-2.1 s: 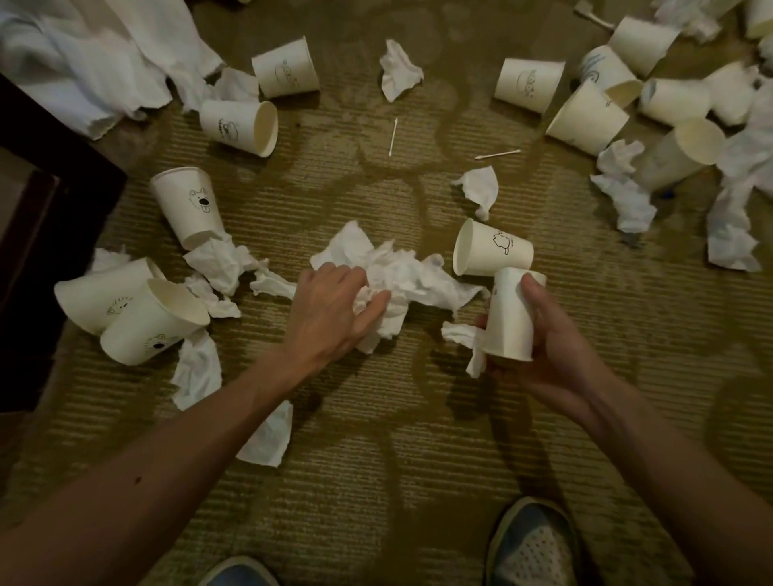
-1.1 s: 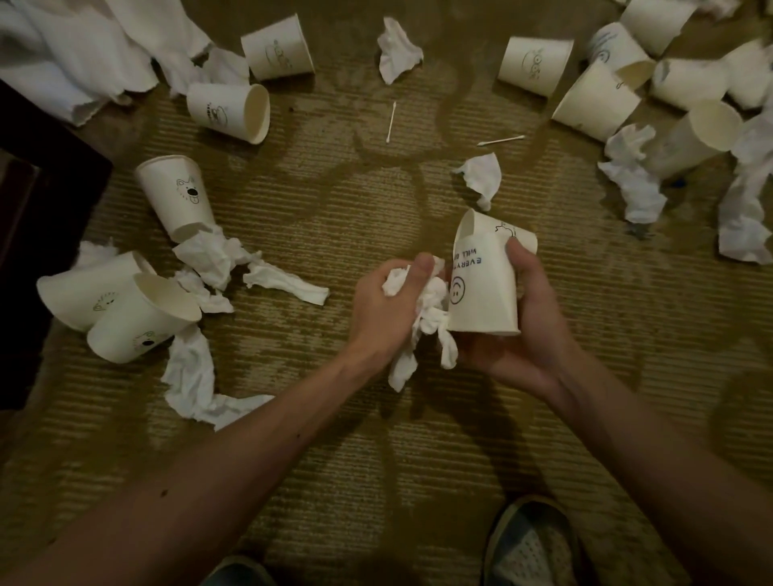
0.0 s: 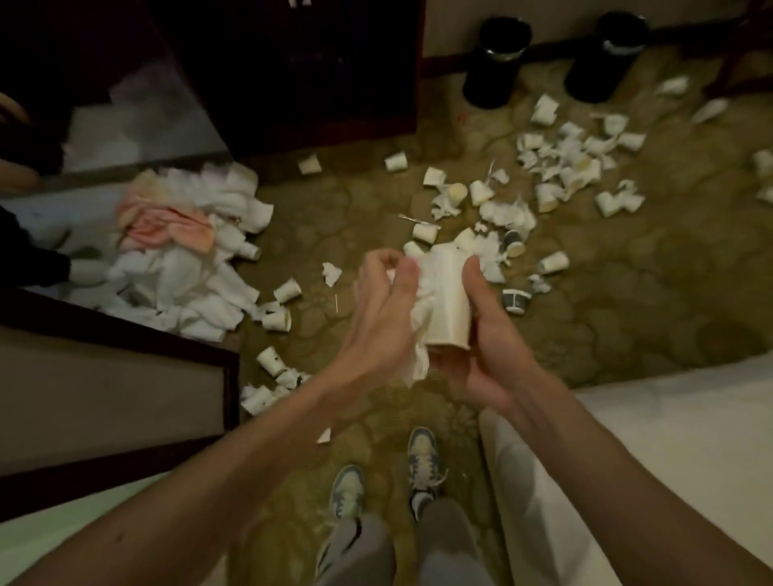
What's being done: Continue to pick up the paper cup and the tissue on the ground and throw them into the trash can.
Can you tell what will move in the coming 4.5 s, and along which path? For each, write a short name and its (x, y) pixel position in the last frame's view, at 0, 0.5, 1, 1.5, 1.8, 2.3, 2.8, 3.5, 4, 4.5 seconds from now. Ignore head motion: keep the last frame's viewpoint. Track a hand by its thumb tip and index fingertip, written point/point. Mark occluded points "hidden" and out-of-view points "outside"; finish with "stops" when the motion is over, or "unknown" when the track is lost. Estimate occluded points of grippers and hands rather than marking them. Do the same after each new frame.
paper cup with smiley face: (447, 296) outside hidden hidden hidden hidden hidden outside hidden hidden
bunch of crumpled white tissues: (418, 319) (743, 489) hidden hidden hidden hidden hidden outside outside outside

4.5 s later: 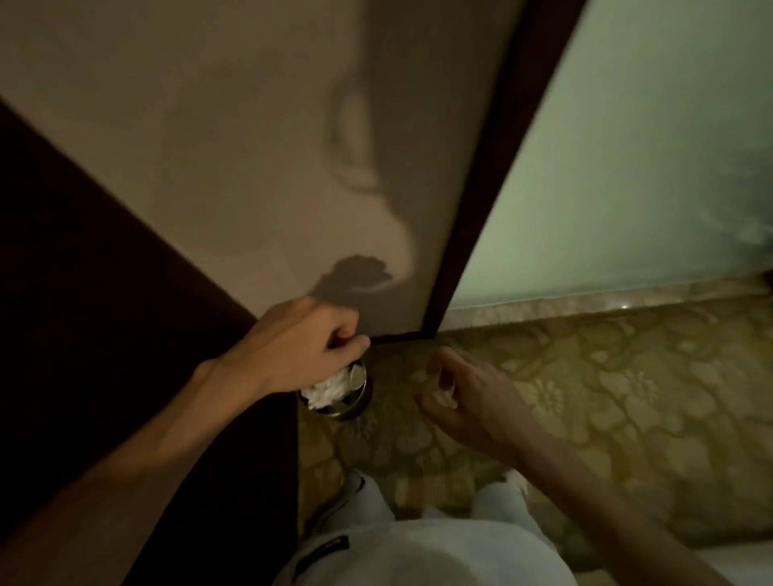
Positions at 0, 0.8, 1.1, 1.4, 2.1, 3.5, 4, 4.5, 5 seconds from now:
left hand: (369, 338)/(333, 348) outside outside outside outside outside outside outside outside
right hand: (410, 393)/(423, 369) outside outside outside outside outside outside outside outside

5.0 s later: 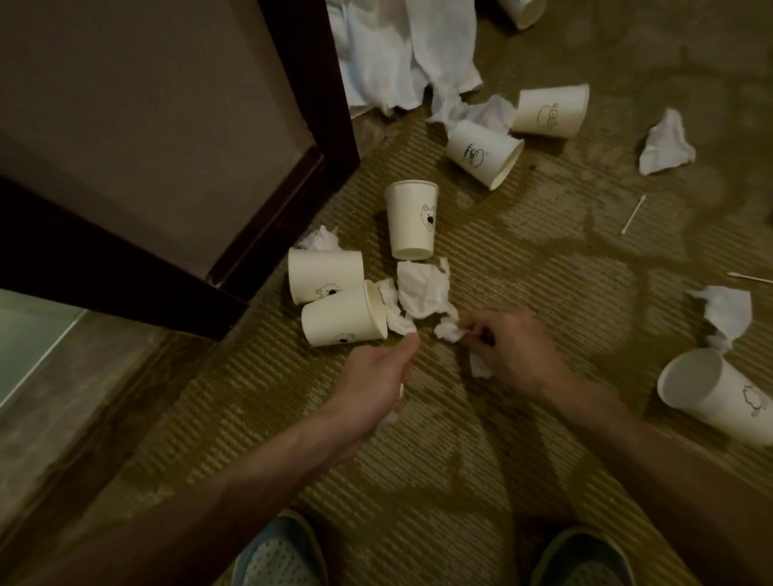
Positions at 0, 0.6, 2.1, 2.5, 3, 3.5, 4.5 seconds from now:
long white tissue: (400, 391) (412, 397) (294, 304) (290, 286) (318, 292) (439, 335) (326, 399)
twisted strip of white tissue: (460, 335) (417, 367) hidden hidden hidden hidden hidden
small crumpled white tissue: (319, 239) (319, 239) (319, 239) (339, 239) (371, 240) (449, 305) hidden
paper cup with koala drawing: (344, 315) (344, 315) (344, 315) (344, 315) (344, 315) (344, 315) (385, 363)
left hand: (414, 332)/(413, 382) (411, 316)/(449, 358) (266, 226)/(313, 271) (256, 212)/(310, 258) (290, 220)/(341, 262) (480, 249)/(508, 302) (348, 319)/(363, 338)
right hand: (460, 337)/(454, 317) (415, 395)/(410, 398) (331, 205)/(302, 224) (296, 225)/(301, 258) (389, 217)/(359, 234) (446, 315)/(441, 306) (379, 374)/(386, 347)

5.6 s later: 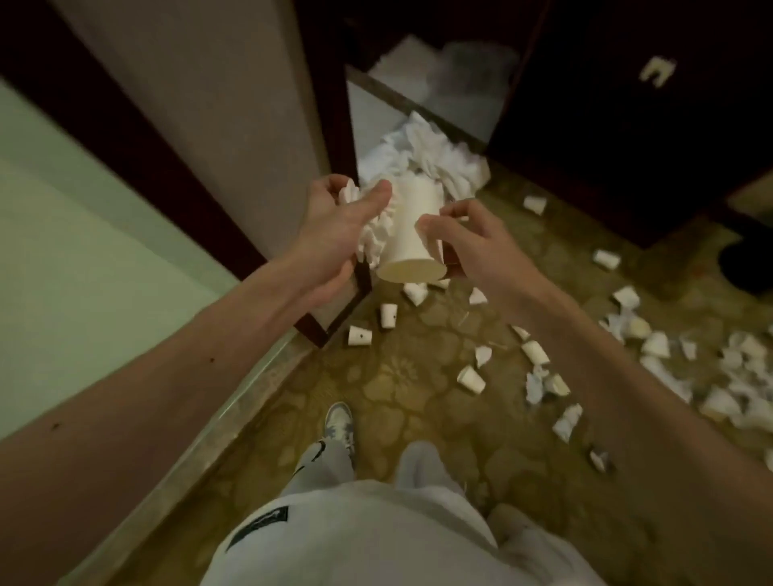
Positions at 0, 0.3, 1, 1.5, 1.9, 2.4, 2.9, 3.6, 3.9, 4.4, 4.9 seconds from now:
long white tissue: (372, 227) (293, 313) hidden hidden hidden hidden outside outside outside stops
paper cup with koala drawing: (412, 230) (349, 293) outside hidden hidden hidden outside outside outside hidden hidden
left hand: (387, 184)/(360, 178) (271, 243)/(275, 275) unknown
right hand: (417, 216)/(425, 220) (355, 285)/(358, 272) unknown

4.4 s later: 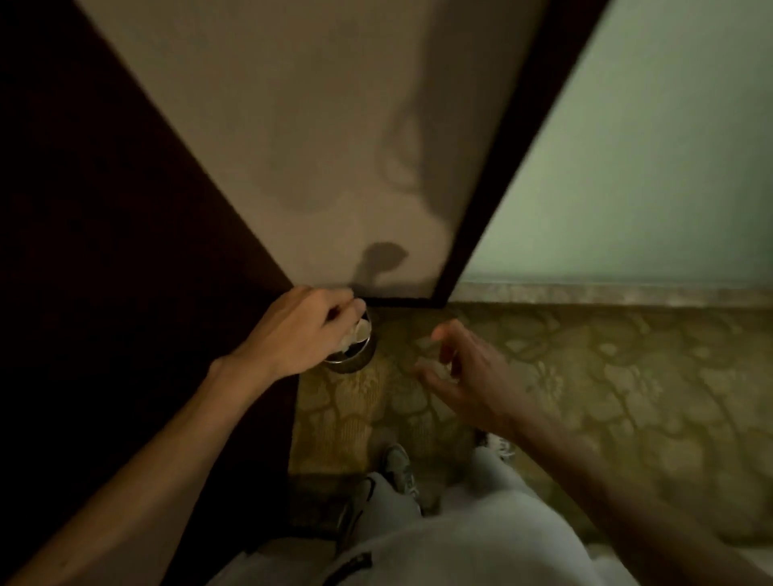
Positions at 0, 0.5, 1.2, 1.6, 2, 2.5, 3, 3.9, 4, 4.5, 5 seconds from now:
left hand: (364, 303)/(346, 332) outside/(737, 380) outside outside outside outside outside outside outside outside outside
right hand: (412, 367)/(429, 347) (749, 464)/(753, 449) outside outside outside outside outside outside outside outside outside

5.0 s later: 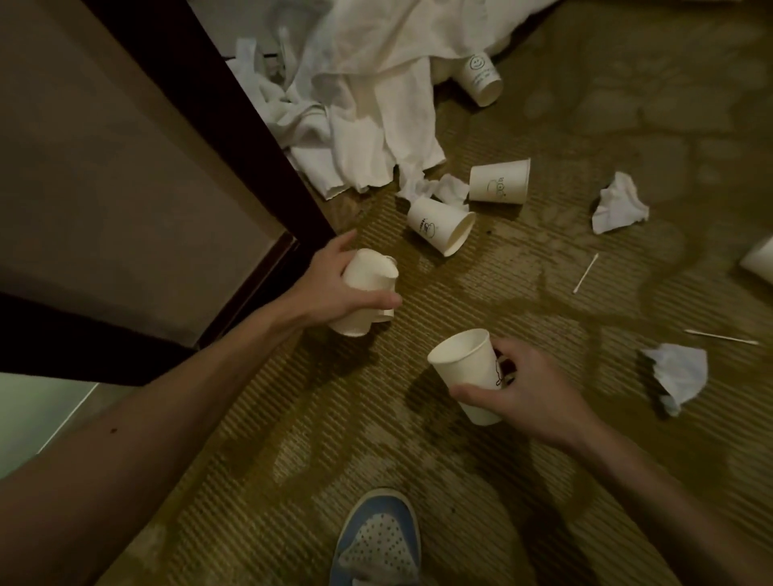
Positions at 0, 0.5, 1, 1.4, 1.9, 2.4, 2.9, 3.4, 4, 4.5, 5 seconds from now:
paper cup with koala drawing: (364, 290) (415, 312) (534, 319) (570, 324) outside hidden hidden hidden hidden hidden hidden
paper cup with koala drawing: (385, 307) (419, 340) (534, 353) (580, 374) outside hidden hidden hidden hidden hidden hidden
paper cup with cat drawing: (471, 375) (510, 384) (637, 388) (674, 368) outside hidden hidden hidden hidden hidden hidden
folded scrap of white tissue: (678, 373) (678, 373) (686, 364) (766, 386) outside hidden hidden hidden hidden hidden hidden
left hand: (401, 301)/(381, 259) (461, 326)/(442, 307) (587, 292)/(553, 313) (604, 288)/(589, 318) outside unknown
right hand: (451, 392)/(467, 347) (498, 389)/(506, 366) (622, 382)/(634, 368) (693, 352)/(639, 351) unknown

